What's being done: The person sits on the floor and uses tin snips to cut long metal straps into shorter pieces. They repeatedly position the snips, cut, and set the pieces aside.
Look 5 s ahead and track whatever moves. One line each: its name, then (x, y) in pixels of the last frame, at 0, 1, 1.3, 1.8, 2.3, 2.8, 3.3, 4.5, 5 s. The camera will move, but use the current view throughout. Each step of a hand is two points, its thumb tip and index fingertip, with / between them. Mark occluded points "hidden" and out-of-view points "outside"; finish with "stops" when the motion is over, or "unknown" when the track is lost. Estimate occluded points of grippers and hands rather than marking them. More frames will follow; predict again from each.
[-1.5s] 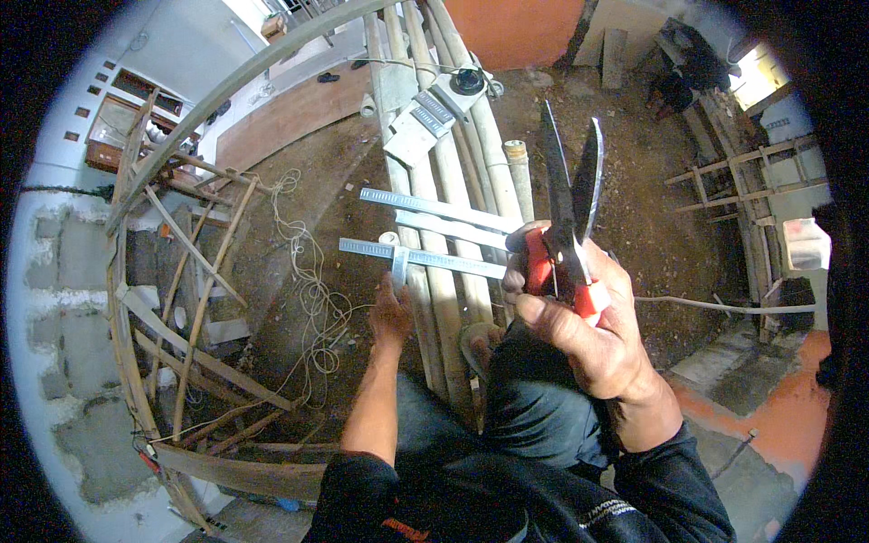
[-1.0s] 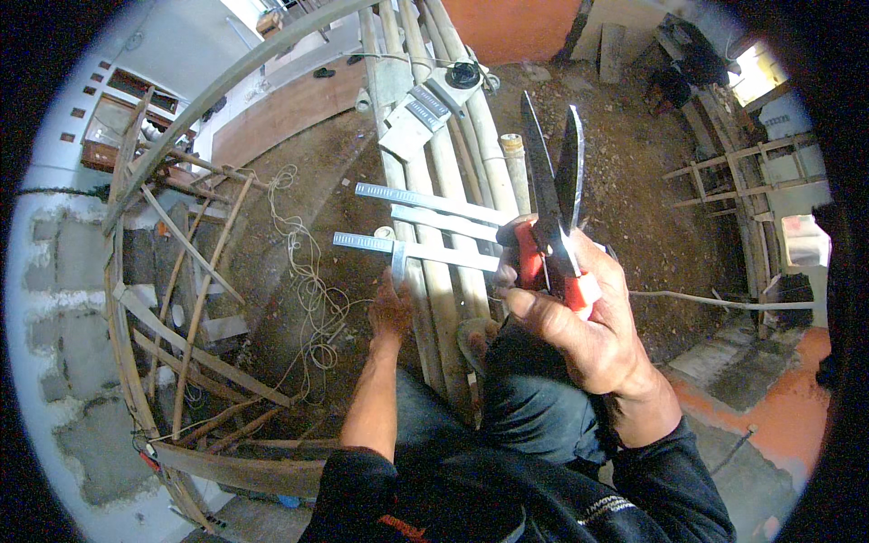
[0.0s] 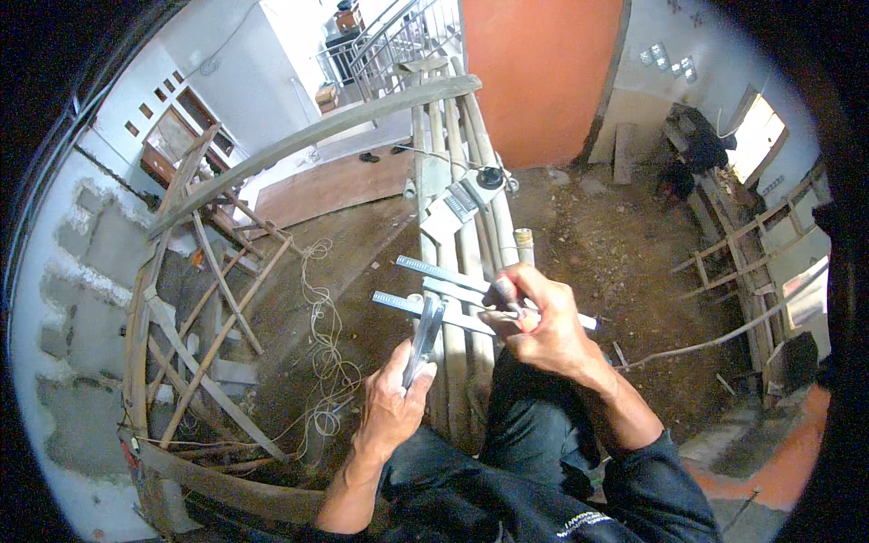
red-handled tin snips: (513, 315) (437, 309) (434, 309) (426, 314) (410, 311) (410, 310) (410, 311) (429, 314) (421, 316)
galvanized metal channel strip: (415, 360) (418, 418) (419, 417) (425, 430) (423, 422) (424, 421) (427, 421) (379, 411) (371, 403)
left hand: (432, 365)/(420, 346) (449, 400)/(454, 387) (449, 398)/(451, 391) (444, 382)/(450, 405) (440, 361)/(448, 387) (443, 360)/(448, 382) (444, 360)/(450, 386) (378, 336)/(390, 363) (361, 323)/(376, 352)
right hand: (498, 313)/(499, 293) (463, 335)/(469, 322) (464, 344)/(469, 321) (465, 349)/(467, 331) (447, 350)/(452, 337) (447, 334)/(456, 335) (449, 345)/(452, 333) (454, 326)/(460, 310) (450, 331)/(447, 307)

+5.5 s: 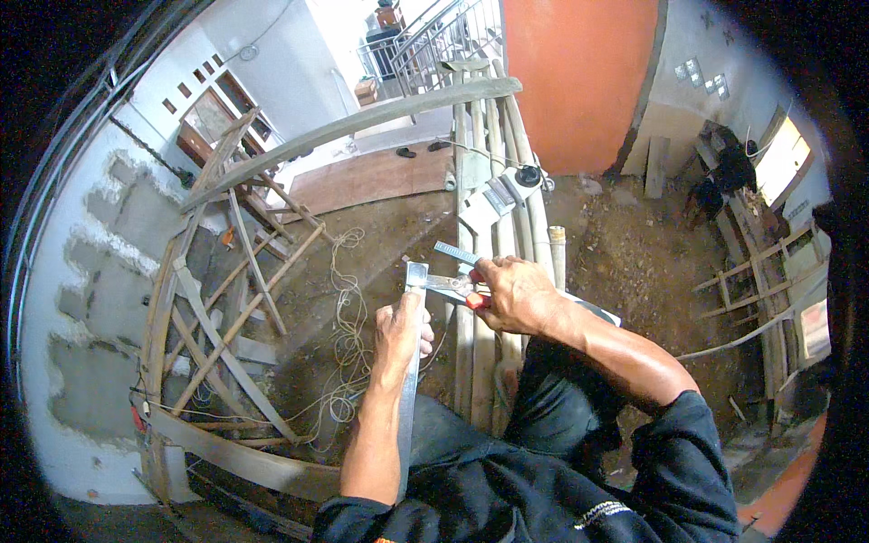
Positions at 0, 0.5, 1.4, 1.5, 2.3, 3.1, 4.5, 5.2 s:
red-handled tin snips: (460, 288) (461, 280) (458, 284) (458, 284) (458, 277) (452, 285) (460, 320) (456, 341)
galvanized metal channel strip: (410, 369) (413, 367) (415, 370) (416, 370) (415, 367) (407, 374) (396, 331) (387, 348)
left hand: (416, 288)/(423, 318) (417, 283)/(425, 312) (413, 286)/(427, 312) (414, 286)/(427, 313) (416, 277)/(427, 305) (410, 283)/(422, 313) (402, 324)/(411, 321) (398, 346)/(404, 335)
right hand: (482, 305)/(482, 274) (478, 292)/(475, 256) (479, 295)/(464, 261) (480, 295)/(464, 261) (472, 290)/(467, 255) (477, 298)/(461, 269) (485, 343)/(462, 320) (484, 370)/(456, 353)

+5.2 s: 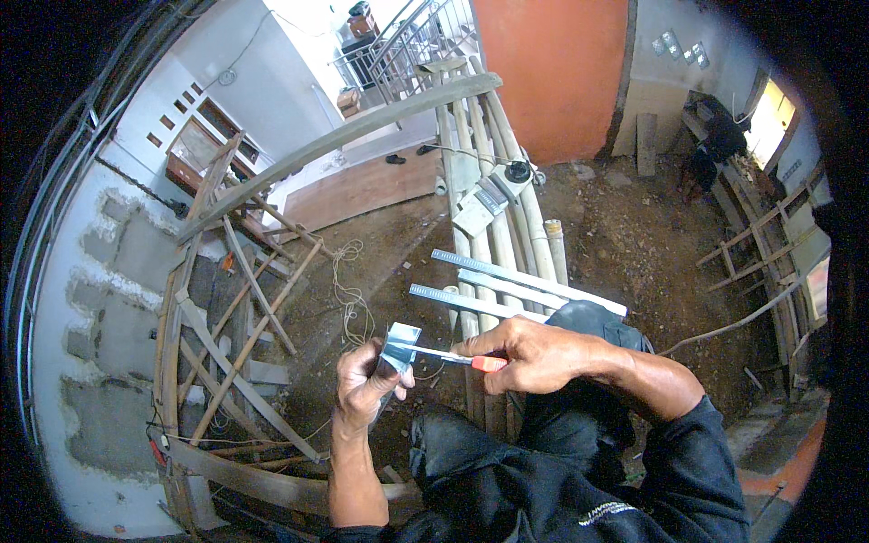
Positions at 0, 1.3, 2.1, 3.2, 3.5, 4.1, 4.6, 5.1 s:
red-handled tin snips: (456, 358) (472, 335) (476, 340) (481, 359) (479, 374) (503, 294) (467, 363) (471, 368)
galvanized metal channel strip: (388, 372) (409, 409) (420, 412) (402, 428) (410, 435) (402, 425) (404, 375) (404, 385)
left hand: (398, 370)/(405, 356) (390, 377)/(443, 382) (413, 373)/(452, 385) (406, 384)/(430, 431) (416, 396)/(450, 432) (392, 369)/(427, 402) (398, 369)/(413, 374) (394, 386)/(414, 376)
right hand: (487, 385)/(458, 370) (504, 343)/(463, 312) (504, 358)/(463, 321) (525, 380)/(467, 369) (520, 392)/(476, 384) (529, 334)/(492, 308) (497, 401)/(467, 380) (500, 406)/(471, 383)

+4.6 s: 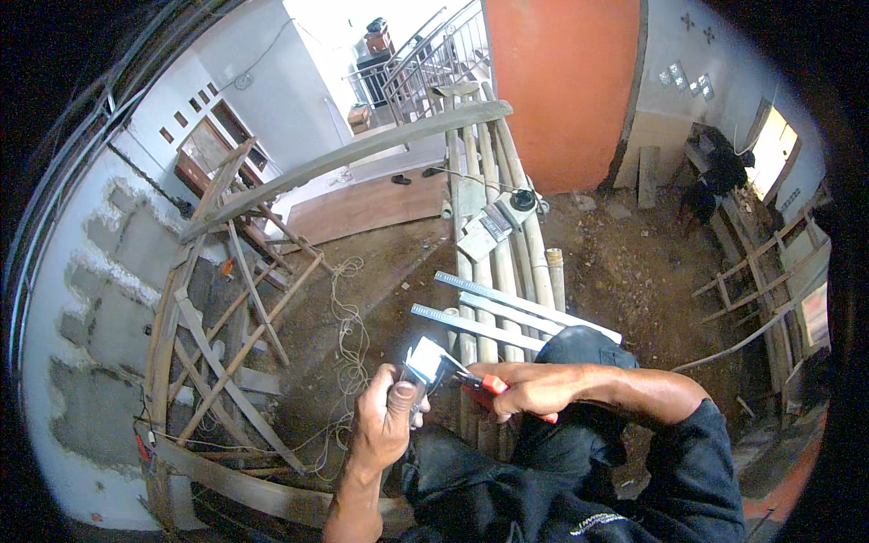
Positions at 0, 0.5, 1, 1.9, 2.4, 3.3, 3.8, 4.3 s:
red-handled tin snips: (471, 379) (474, 384) (591, 180) (494, 332) (518, 341) (496, 327) (484, 352) (534, 288)
galvanized metal channel strip: (411, 387) (412, 397) (377, 428) (371, 392) (404, 398) (446, 416) (377, 423) (337, 502)
left hand: (408, 380)/(418, 387) (403, 395)/(420, 389) (382, 397)/(395, 397) (434, 393)/(431, 361) (470, 422)/(452, 384) (465, 433)/(463, 408) (487, 447)/(478, 425) (380, 430)/(372, 419)
right hand: (499, 416)/(470, 395) (501, 421)/(473, 399) (578, 220)/(576, 191) (476, 388)/(463, 364) (483, 418)/(476, 368) (479, 399)/(463, 343) (482, 415)/(487, 383) (529, 334)/(533, 286)

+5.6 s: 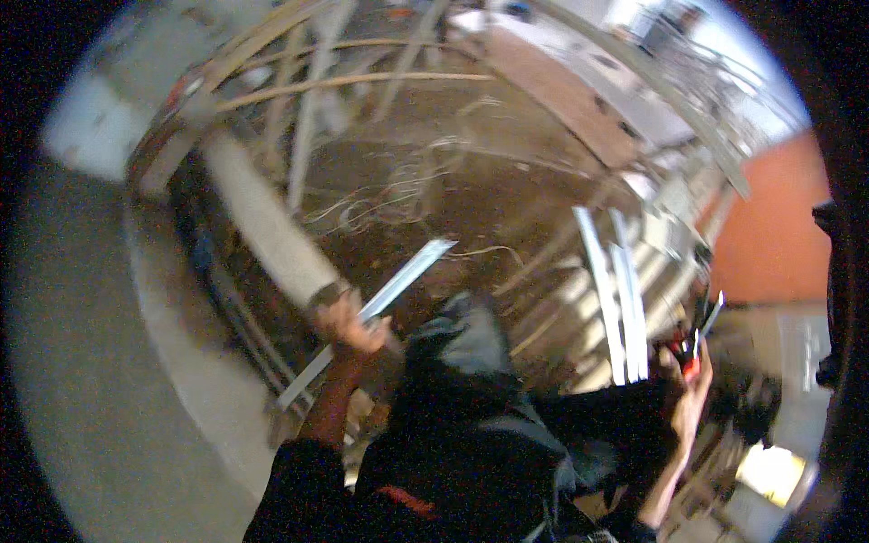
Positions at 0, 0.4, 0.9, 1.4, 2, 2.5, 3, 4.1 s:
red-handled tin snips: (694, 350) (738, 400) (721, 396) (737, 396) (679, 338) (675, 347) (592, 347) (579, 338)
galvanized metal channel strip: (363, 319) (389, 302) stops
galvanized metal channel strip: (608, 305) (608, 305) (603, 305) (576, 222) (624, 229) (702, 209) (613, 151) (637, 181)
left hand: (382, 315)/(355, 287) (548, 319)/(543, 310) (593, 304)/(580, 318) (539, 178)/(531, 183) (468, 115)/(490, 135) (595, 173)/(604, 184) (541, 114)/(551, 136) (561, 137)/(573, 168)
right hand: (665, 356)/(678, 331) (731, 393)/(726, 371) (701, 386)/(706, 375) (715, 384)/(722, 376) (634, 337)/(651, 327) (633, 334)/(643, 330) (576, 373)/(585, 354) (567, 353)/(569, 348)

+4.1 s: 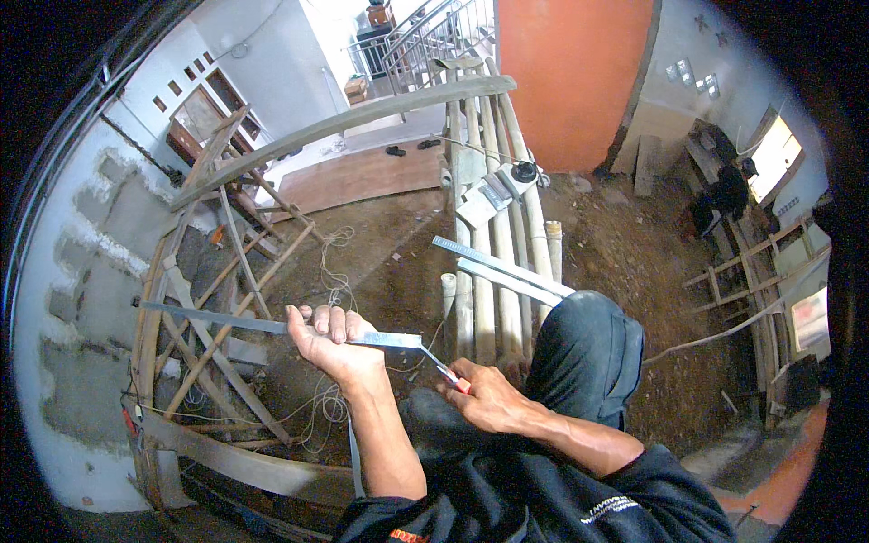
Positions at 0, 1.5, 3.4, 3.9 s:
red-handled tin snips: (445, 371) (437, 311) (551, 232) (568, 228)
galvanized metal channel strip: (281, 327) (334, 305) (534, 224) (566, 205)
left hand: (285, 308)/(305, 314) (305, 280)/(328, 292) (513, 231)/(485, 197) (519, 219)/(496, 226)
right hand: (444, 389)/(451, 381) (450, 328)/(453, 313) (570, 252)/(578, 242) (584, 248)/(587, 242)

